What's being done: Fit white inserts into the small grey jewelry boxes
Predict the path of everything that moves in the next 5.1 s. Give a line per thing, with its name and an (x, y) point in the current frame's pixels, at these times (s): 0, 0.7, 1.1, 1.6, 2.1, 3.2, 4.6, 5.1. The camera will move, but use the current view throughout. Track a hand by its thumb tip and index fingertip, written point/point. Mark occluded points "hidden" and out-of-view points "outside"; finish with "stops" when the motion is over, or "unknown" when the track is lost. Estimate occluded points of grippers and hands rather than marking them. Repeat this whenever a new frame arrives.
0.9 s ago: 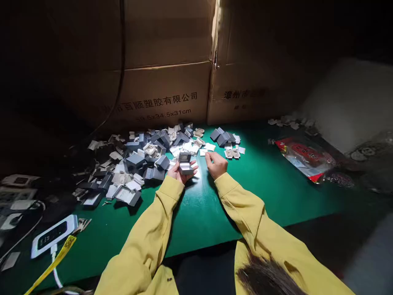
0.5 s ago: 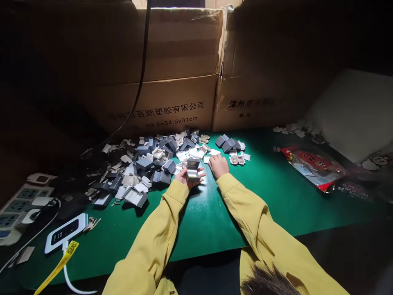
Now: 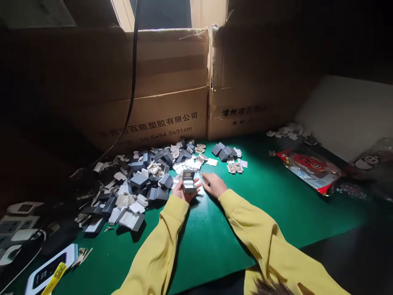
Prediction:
small grey hinged jewelry box: (189, 181) (190, 183) (192, 182) (194, 183) (198, 185) (200, 187) (199, 189) (190, 185)
white lid insert: (199, 181) (206, 181) (205, 181) (208, 174) (201, 179) (201, 181) (199, 184) (188, 182)
left hand: (182, 179)/(193, 175) (184, 179)/(195, 175) (184, 180)/(194, 175) (187, 181)/(199, 178) (193, 183)/(204, 181) (196, 182)/(204, 184) (196, 185)/(203, 186) (193, 183)/(192, 178)
right hand: (203, 184)/(200, 175) (210, 181)/(202, 178) (210, 175)/(207, 169) (210, 175)/(213, 167) (207, 178)/(203, 179) (204, 179)/(199, 180) (208, 186)/(195, 183) (196, 195)/(194, 190)

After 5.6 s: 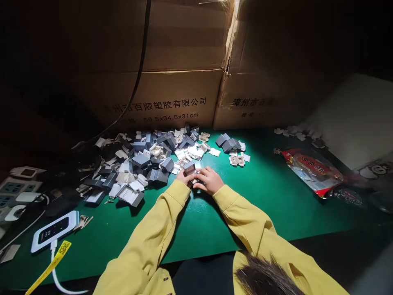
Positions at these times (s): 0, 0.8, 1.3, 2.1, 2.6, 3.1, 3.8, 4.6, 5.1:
small grey hinged jewelry box: (190, 172) (188, 171) (186, 172) (188, 173) (189, 174) (189, 174) (190, 174) (194, 181) (193, 178)
white cushion insert: hidden (198, 152) (206, 158) (200, 167) stops
left hand: (198, 175)/(195, 168) (193, 169)/(195, 162) (190, 169)/(194, 168) (192, 170)/(196, 169) (193, 171)/(198, 170) (193, 171)/(198, 168) (194, 171)/(199, 168) (198, 177)/(200, 168) (196, 175)/(199, 168)
right hand: (192, 186)/(193, 177) (197, 155)/(197, 145) (209, 162)/(206, 156) (203, 173)/(200, 163) (201, 175)/(199, 164) (203, 174)/(201, 165) stops

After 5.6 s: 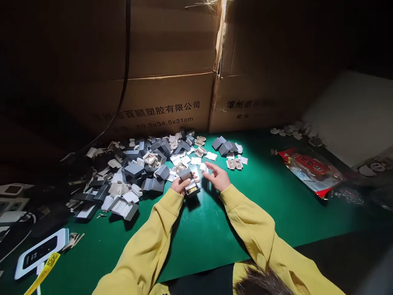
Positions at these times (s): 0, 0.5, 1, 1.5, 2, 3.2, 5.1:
white cushion insert: (203, 167) (206, 169) (206, 170) (206, 170) (208, 169) (194, 177) (198, 180)
left hand: (191, 179)/(193, 174) (189, 179)/(187, 172) (192, 179)/(187, 173) (183, 177)/(180, 168) (189, 184)/(184, 163) (193, 185)/(186, 165) (193, 184)/(192, 171)
right hand: (203, 174)/(204, 163) (204, 176)/(204, 166) (205, 177)/(205, 166) (205, 177)/(206, 166) (206, 175)/(207, 166) (195, 183)/(193, 172) unknown

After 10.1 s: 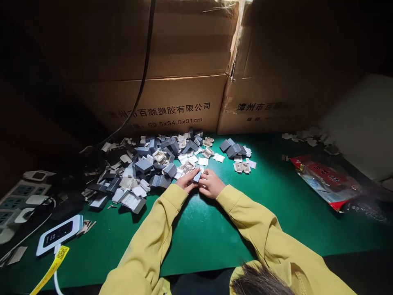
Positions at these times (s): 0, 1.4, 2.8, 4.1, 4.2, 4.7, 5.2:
small grey hinged jewelry box: (198, 178) (198, 178) (203, 182) (207, 189) (208, 191) stops
white cushion insert: hidden (201, 184) (205, 189) (204, 195) (205, 197) (209, 194) (210, 197)
left hand: (199, 184)/(200, 169) (196, 181)/(195, 163) (206, 184)/(203, 178) (207, 185)/(203, 190) (207, 185)/(202, 192) (207, 184)/(205, 194) (206, 187)/(208, 180)
right hand: (199, 189)/(197, 187) (204, 178)/(204, 187) (206, 179)/(208, 187) (207, 183)/(208, 176) (207, 184)/(206, 177) (213, 182)/(211, 181) (210, 184)/(212, 183)

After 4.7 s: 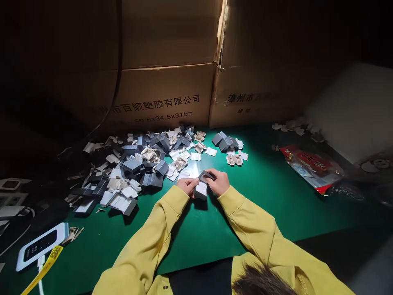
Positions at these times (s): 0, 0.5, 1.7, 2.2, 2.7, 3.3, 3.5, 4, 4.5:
small grey hinged jewelry box: (203, 186) (203, 184) (203, 176) stops
left hand: (199, 179)/(197, 189) (199, 182)/(200, 175) (201, 179)/(197, 178) (198, 180)/(195, 179) (197, 178)/(198, 176) (199, 179)/(196, 175) (199, 179)/(196, 176) (199, 179)/(199, 183) (199, 179)/(200, 179)
right hand: (205, 177)/(202, 176) (202, 179)/(204, 177) (202, 173)/(204, 177) (201, 181)/(202, 180) (204, 174)/(203, 175) (206, 170)/(207, 173) (206, 169)/(206, 168) (202, 173)/(200, 172) (203, 171)/(201, 173)

